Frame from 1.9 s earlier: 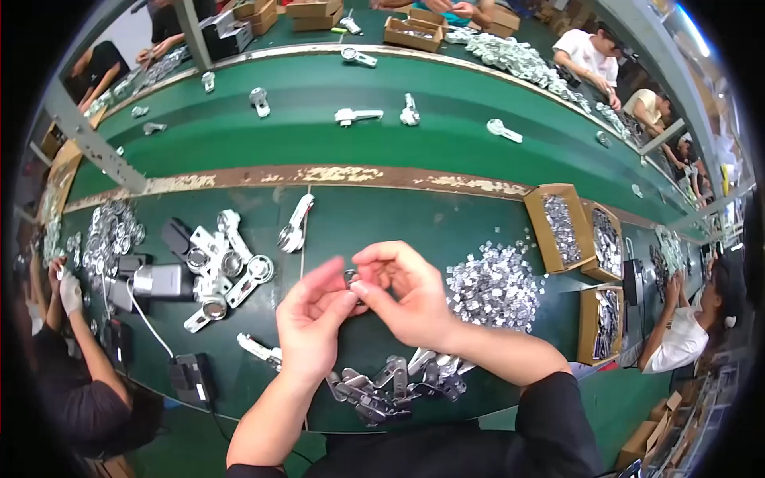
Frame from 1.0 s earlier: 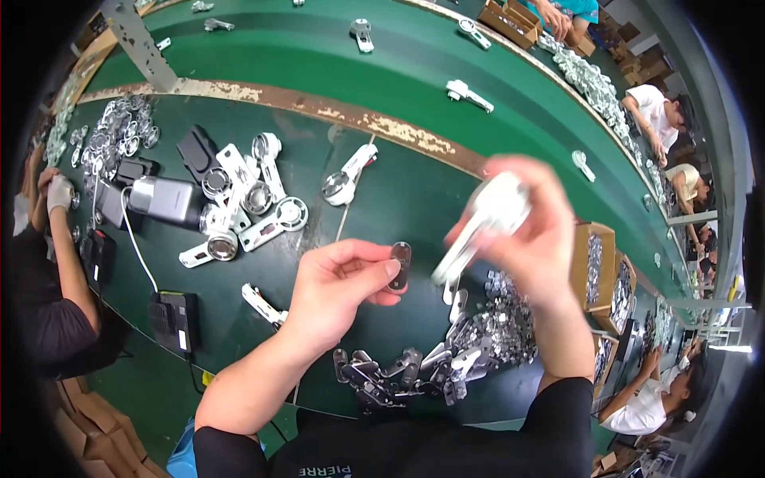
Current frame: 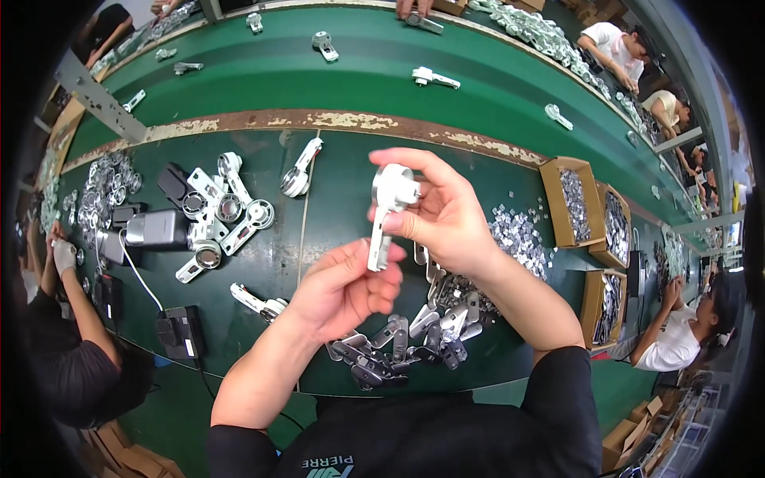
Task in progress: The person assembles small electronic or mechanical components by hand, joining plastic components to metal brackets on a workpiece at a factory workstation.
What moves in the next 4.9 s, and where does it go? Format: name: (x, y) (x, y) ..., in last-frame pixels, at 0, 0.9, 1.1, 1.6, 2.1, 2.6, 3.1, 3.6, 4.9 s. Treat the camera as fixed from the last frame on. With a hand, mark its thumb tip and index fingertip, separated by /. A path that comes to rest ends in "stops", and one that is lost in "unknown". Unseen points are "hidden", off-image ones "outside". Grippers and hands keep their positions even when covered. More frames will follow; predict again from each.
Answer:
white plastic fan housing: (388, 209) (489, 84) (601, 141) stops
white plastic fan housing: (434, 78) (434, 78) (434, 78) (434, 78) (434, 78) (397, 213) (379, 216) (393, 204) (562, 124)
oval metal plate: hidden (405, 254) (407, 253) (412, 251) (380, 243) (369, 225) (377, 246) hidden hidden
left hand: (354, 240)/(394, 249) (383, 260)/(400, 248) (389, 260)/(407, 247) (403, 258)/(408, 238) (375, 244)/(375, 232) (359, 226)/(365, 215) (357, 239)/(373, 229) (367, 242)/(367, 235) (388, 239)/(386, 214)
right hand: (379, 223)/(374, 156) (479, 85)/(484, 73) (458, 255)/(466, 249) (419, 254)/(425, 244) (500, 93)/(484, 61) (380, 227)/(382, 169) (376, 223)/(364, 182) (373, 230)/(378, 166) (426, 232)/(425, 220)

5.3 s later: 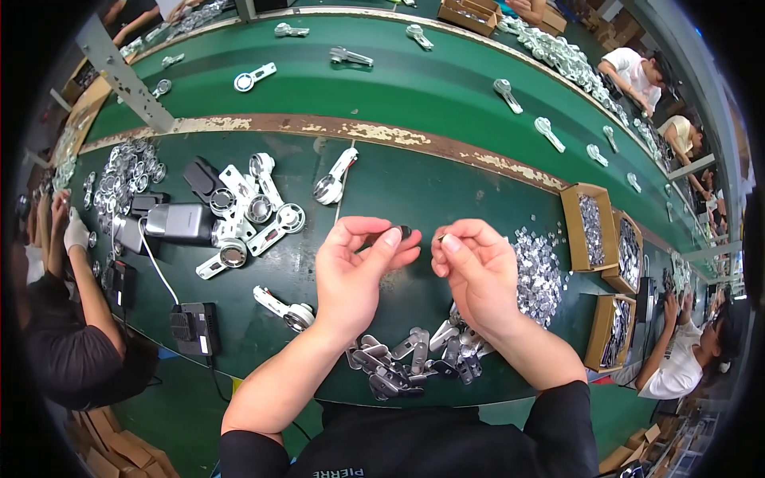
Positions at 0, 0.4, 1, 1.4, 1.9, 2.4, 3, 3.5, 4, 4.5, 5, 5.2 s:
white plastic fan housing: (508, 96) (508, 96) (508, 96) (484, 92) (400, 234) (406, 229) (428, 242) (451, 126) (569, 133) stops
oval metal plate: (400, 233) (411, 232) (391, 232) (397, 245) (405, 252) (405, 253) hidden hidden hidden hidden hidden hidden
oval metal plate: hidden hidden hidden hidden hidden hidden hidden (334, 318) (356, 291) (440, 262) (431, 240) (425, 239)
small square metal clip: (443, 238) (413, 229) hidden hidden hidden hidden hidden hidden hidden hidden hidden hidden
left hand: (396, 235)/(389, 219) (396, 247)/(392, 232) (375, 242)/(377, 225) (387, 247)/(387, 235) (392, 245)/(397, 239) (388, 249)/(397, 238) (390, 245)/(413, 248) (346, 254)/(354, 191) (329, 301)/(346, 287) (428, 279)/(437, 234) (411, 245)/(412, 223) (403, 249)/(409, 228)
right hand: (446, 240)/(442, 232) (415, 237)/(425, 218) (522, 95)/(531, 96) (481, 127)/(486, 87) (402, 243)/(400, 183) (402, 238)/(400, 184) (414, 241)/(421, 165) (448, 134)/(455, 100) (494, 206)/(494, 197) (483, 262)/(489, 256) (434, 259)/(437, 250) (426, 245)/(430, 232)

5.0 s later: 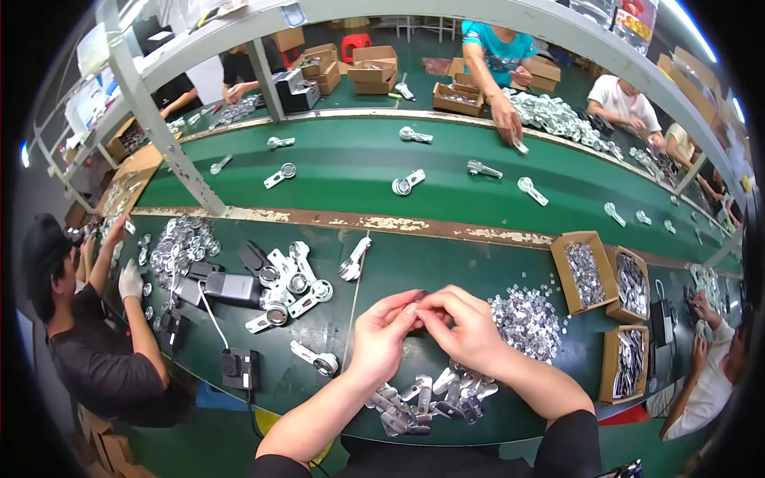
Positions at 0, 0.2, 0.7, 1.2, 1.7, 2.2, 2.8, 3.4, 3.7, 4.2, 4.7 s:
white plastic fan housing: (483, 170) (483, 170) (483, 170) (434, 218) (401, 287) (410, 290) (486, 195) (536, 190) stops
oval metal plate: (418, 299) (413, 298) (379, 300) (390, 300) (403, 311) hidden hidden hidden hidden hidden hidden
oval metal plate: hidden hidden hidden hidden hidden hidden hidden (447, 349) (444, 341) (401, 304) (401, 308)
small square metal clip: hidden hidden hidden hidden hidden hidden hidden hidden hidden (428, 329) (407, 300)
left hand: (409, 306)/(411, 290) (403, 309)/(407, 293) (380, 309)/(380, 300) (391, 306)/(391, 300) (393, 308)/(401, 303) (399, 318)/(425, 314) (426, 344)/(424, 299) (429, 352)/(442, 334) (425, 344)/(435, 334) (396, 307)/(392, 300) (399, 320)/(386, 308)
right hand: (425, 314)/(426, 306) (418, 304)/(418, 293) (436, 229)/(436, 204) (436, 232)/(432, 191) (405, 299)/(396, 263) (414, 302)/(411, 254) (481, 206)/(487, 180) (481, 323)/(481, 316) (482, 321)/(480, 316) (434, 327)/(431, 320) (410, 305)/(422, 281)

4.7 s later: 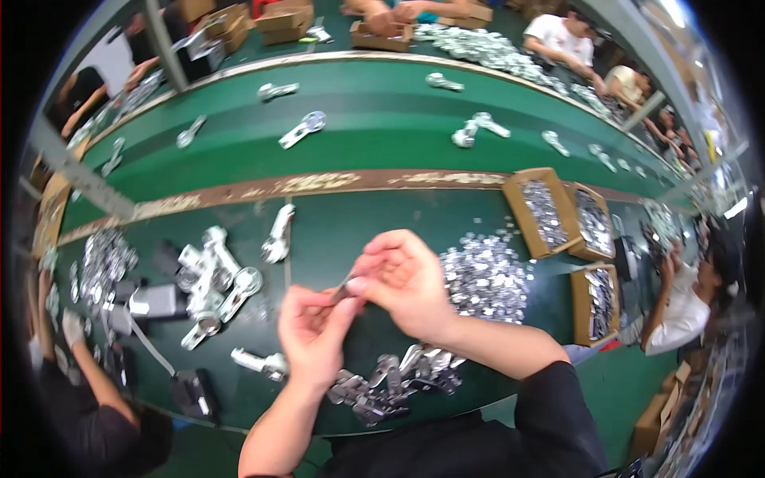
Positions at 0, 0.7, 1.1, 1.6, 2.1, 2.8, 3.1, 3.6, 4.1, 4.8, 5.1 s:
white plastic fan housing: (465, 134) (465, 134) (399, 119) (292, 276) (328, 273) (464, 106) (481, 129) stops
white plastic fan housing: (302, 128) (302, 128) (302, 128) (302, 128) (302, 128) (302, 128) (302, 128) (302, 128) (302, 128) (445, 124) (341, 266)
oval metal plate: hidden hidden hidden hidden hidden hidden hidden (390, 311) (378, 283) (345, 286) (350, 280)
left hand: (345, 305)/(326, 294) (328, 299)/(331, 289) (333, 289)/(332, 278) (330, 287)/(336, 278) (327, 290)/(361, 292) (408, 336)/(420, 303) (408, 335)/(427, 317) (399, 320)/(401, 306) (379, 297)/(376, 274) (341, 290)/(335, 280) (341, 283)/(339, 275)
right hand: (354, 286)/(364, 253) (502, 138)/(490, 128) (434, 136)/(424, 110) (338, 274)/(317, 233) (344, 281)/(333, 219) (450, 114)/(460, 94) (431, 175)/(434, 160) (433, 254)/(434, 249) (384, 284)/(387, 270) (425, 122)/(434, 117) (365, 266)/(352, 214)

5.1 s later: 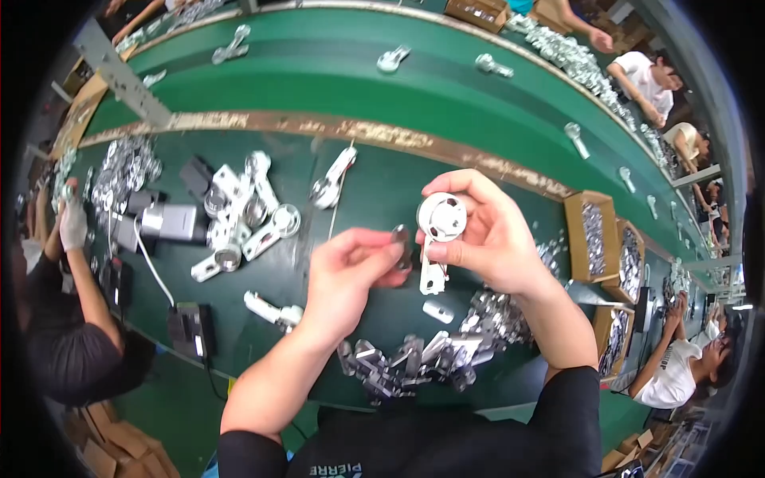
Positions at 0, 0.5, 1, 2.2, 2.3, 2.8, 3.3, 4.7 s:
white plastic fan housing: (439, 235) (420, 243) (444, 253) (600, 162) stops
white plastic fan housing: (392, 57) (392, 57) (392, 57) (392, 57) (392, 57) (392, 57) (392, 57) (506, 112)
oval metal plate: (402, 246) (413, 268) hidden hidden hidden hidden hidden hidden
oval metal plate: (438, 312) (438, 312) (438, 312) (416, 294) (413, 286) (395, 280) (410, 278) (392, 265)
left hand: (392, 247)/(391, 238) (394, 258)/(404, 253) (376, 271)/(403, 276) (422, 309)/(416, 283) (421, 303)/(405, 267) (392, 291)/(395, 260) (407, 290)/(404, 269) (392, 266)/(386, 259)
right hand: (432, 237)/(432, 178) (412, 252)/(414, 197) (406, 260)/(414, 188) (486, 302)/(480, 295) (483, 302)/(473, 297) (483, 292)/(480, 283) (482, 300)/(475, 293) (510, 115)/(506, 103)

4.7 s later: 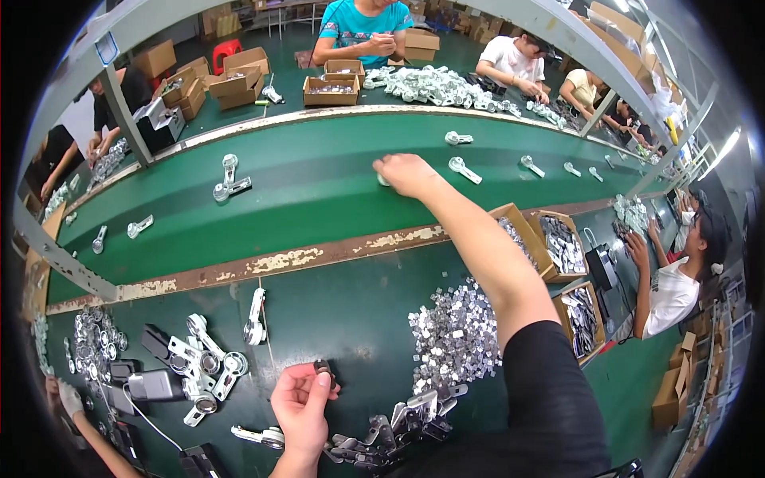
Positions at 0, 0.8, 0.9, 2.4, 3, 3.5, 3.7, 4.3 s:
white plastic fan housing: (384, 177) (334, 366) (334, 368) (332, 361) (401, 172) (416, 187) stops
oval metal plate: (323, 373) (338, 380) (339, 381) hidden hidden hidden hidden hidden
oval metal plate: hidden hidden hidden hidden hidden (354, 389) (358, 377) (339, 364)
left hand: (324, 374)/(318, 369) (330, 371)/(334, 368) (331, 372)/(336, 369) (355, 380)/(342, 380) (369, 441)/(361, 423) (355, 394)/(349, 389) (361, 389)/(352, 374) (348, 379)/(336, 360)
right hand: (386, 180)/(378, 171) (333, 367)/(326, 317) (332, 368)/(325, 320) (348, 363)/(338, 316) (418, 171)/(422, 158) (421, 365)/(416, 360) (412, 364)/(409, 361) (341, 366)/(337, 343)

